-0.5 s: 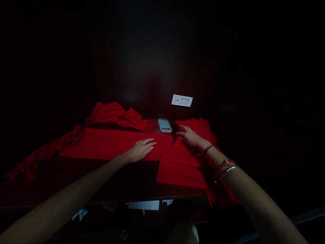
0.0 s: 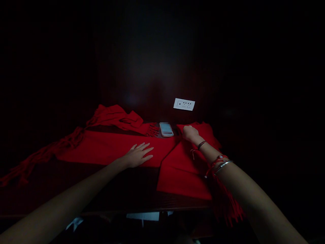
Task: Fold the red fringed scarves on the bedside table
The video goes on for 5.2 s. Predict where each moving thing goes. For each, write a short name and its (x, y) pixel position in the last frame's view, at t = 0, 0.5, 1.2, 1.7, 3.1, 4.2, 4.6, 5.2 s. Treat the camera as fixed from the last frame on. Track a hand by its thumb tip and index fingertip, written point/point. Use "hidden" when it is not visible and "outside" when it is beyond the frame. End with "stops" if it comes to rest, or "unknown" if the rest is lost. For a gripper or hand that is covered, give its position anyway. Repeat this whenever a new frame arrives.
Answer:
red fringed scarf: (156, 150) (156, 147) (153, 147) (155, 149) (151, 154) (154, 153) (145, 153) (148, 155)
left hand: (151, 157)/(153, 148) (152, 148)/(150, 141) unknown
right hand: (181, 135)/(182, 133) (181, 126)/(183, 126) (169, 165)/(168, 167) (169, 153)/(169, 147) (180, 140)/(180, 141) (182, 161)/(181, 152) (187, 163)/(179, 152) (191, 152)/(187, 147)

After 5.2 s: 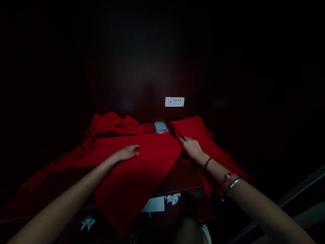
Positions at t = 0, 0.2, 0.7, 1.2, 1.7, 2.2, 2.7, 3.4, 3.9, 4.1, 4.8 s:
red fringed scarf: (145, 152) (146, 151) (146, 152) (152, 150) (149, 150) (154, 148) (158, 146) (145, 145) (141, 146) (140, 146) (141, 143)
left hand: (140, 153)/(140, 147) (140, 150)/(141, 144) (150, 144)/(149, 145) unknown
right hand: (183, 143)/(180, 140) (182, 146)/(178, 143) (184, 152)/(175, 144) (180, 136)/(176, 132) (182, 133)/(181, 128) (185, 135)/(189, 130) (189, 135)/(193, 127) (160, 144)/(158, 135) (150, 152)/(147, 149) (146, 151)/(145, 150) (154, 150)/(154, 152)

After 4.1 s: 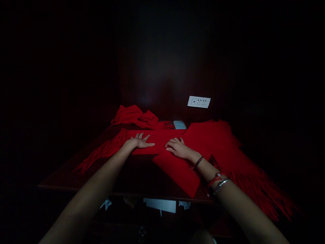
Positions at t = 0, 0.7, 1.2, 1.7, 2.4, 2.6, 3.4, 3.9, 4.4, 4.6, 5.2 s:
red fringed scarf: (159, 143) (163, 140) (164, 140) (152, 141) stops
left hand: (154, 146)/(148, 136) (151, 144)/(148, 136) (149, 151)/(155, 145) (133, 148)/(142, 145) (130, 143)/(132, 144) (126, 152)/(128, 151) (141, 151)/(144, 146) (136, 152)/(136, 152) (144, 144)/(145, 139) (145, 148)/(146, 140) (142, 147)/(144, 138)
right hand: (166, 149)/(165, 148) (178, 151)/(177, 153) (179, 148)/(175, 148) (157, 151)/(154, 148) (155, 148)/(155, 149) (155, 151)/(154, 152) (153, 147)/(151, 150) (154, 150)/(152, 152) (153, 150)/(150, 149) (153, 151)/(149, 150) (156, 147)/(151, 145)

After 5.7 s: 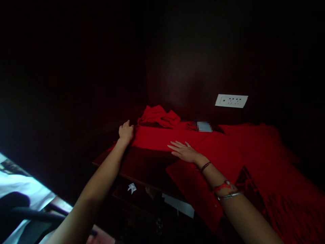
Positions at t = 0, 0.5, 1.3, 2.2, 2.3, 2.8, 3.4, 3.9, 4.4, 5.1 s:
red fringed scarf: (169, 140) (169, 140) (172, 143) (191, 146) (193, 145) (193, 149) (198, 150) (195, 147) (186, 145) (188, 143)
left hand: (135, 129)/(135, 126) (136, 142)/(140, 137) unknown

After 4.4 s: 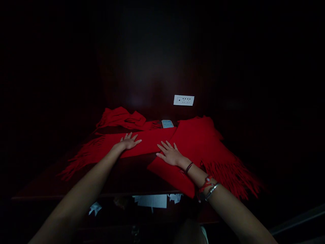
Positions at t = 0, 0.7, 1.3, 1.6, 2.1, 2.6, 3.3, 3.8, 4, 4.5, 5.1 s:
left hand: (141, 140)/(137, 135) (158, 146)/(154, 136) unknown
right hand: (156, 154)/(157, 145) (164, 139)/(166, 131) (182, 126)/(184, 120) (176, 145)/(174, 134) (171, 172)/(170, 155) (164, 175)/(167, 160) (177, 182)/(181, 163) (183, 136)/(185, 127) (186, 134)/(190, 127) (151, 138)/(153, 130) unknown

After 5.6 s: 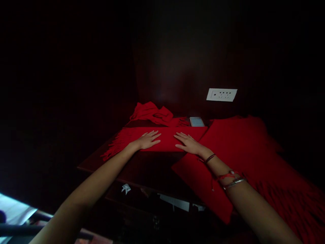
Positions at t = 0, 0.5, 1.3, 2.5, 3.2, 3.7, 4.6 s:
red fringed scarf: (172, 139) (172, 138) (170, 140) (181, 144) stops
left hand: (160, 142)/(161, 134) (162, 151)/(163, 136) (137, 131)/(137, 130) (178, 127)/(181, 126) (176, 142)/(178, 142) (176, 132)/(177, 127) (164, 142)/(167, 132)
right hand: (176, 145)/(174, 136) (175, 148)/(165, 148) (180, 137)/(173, 135) (185, 131)/(185, 128) (185, 131)/(182, 136) (191, 138)/(187, 130) (179, 150)/(172, 150)

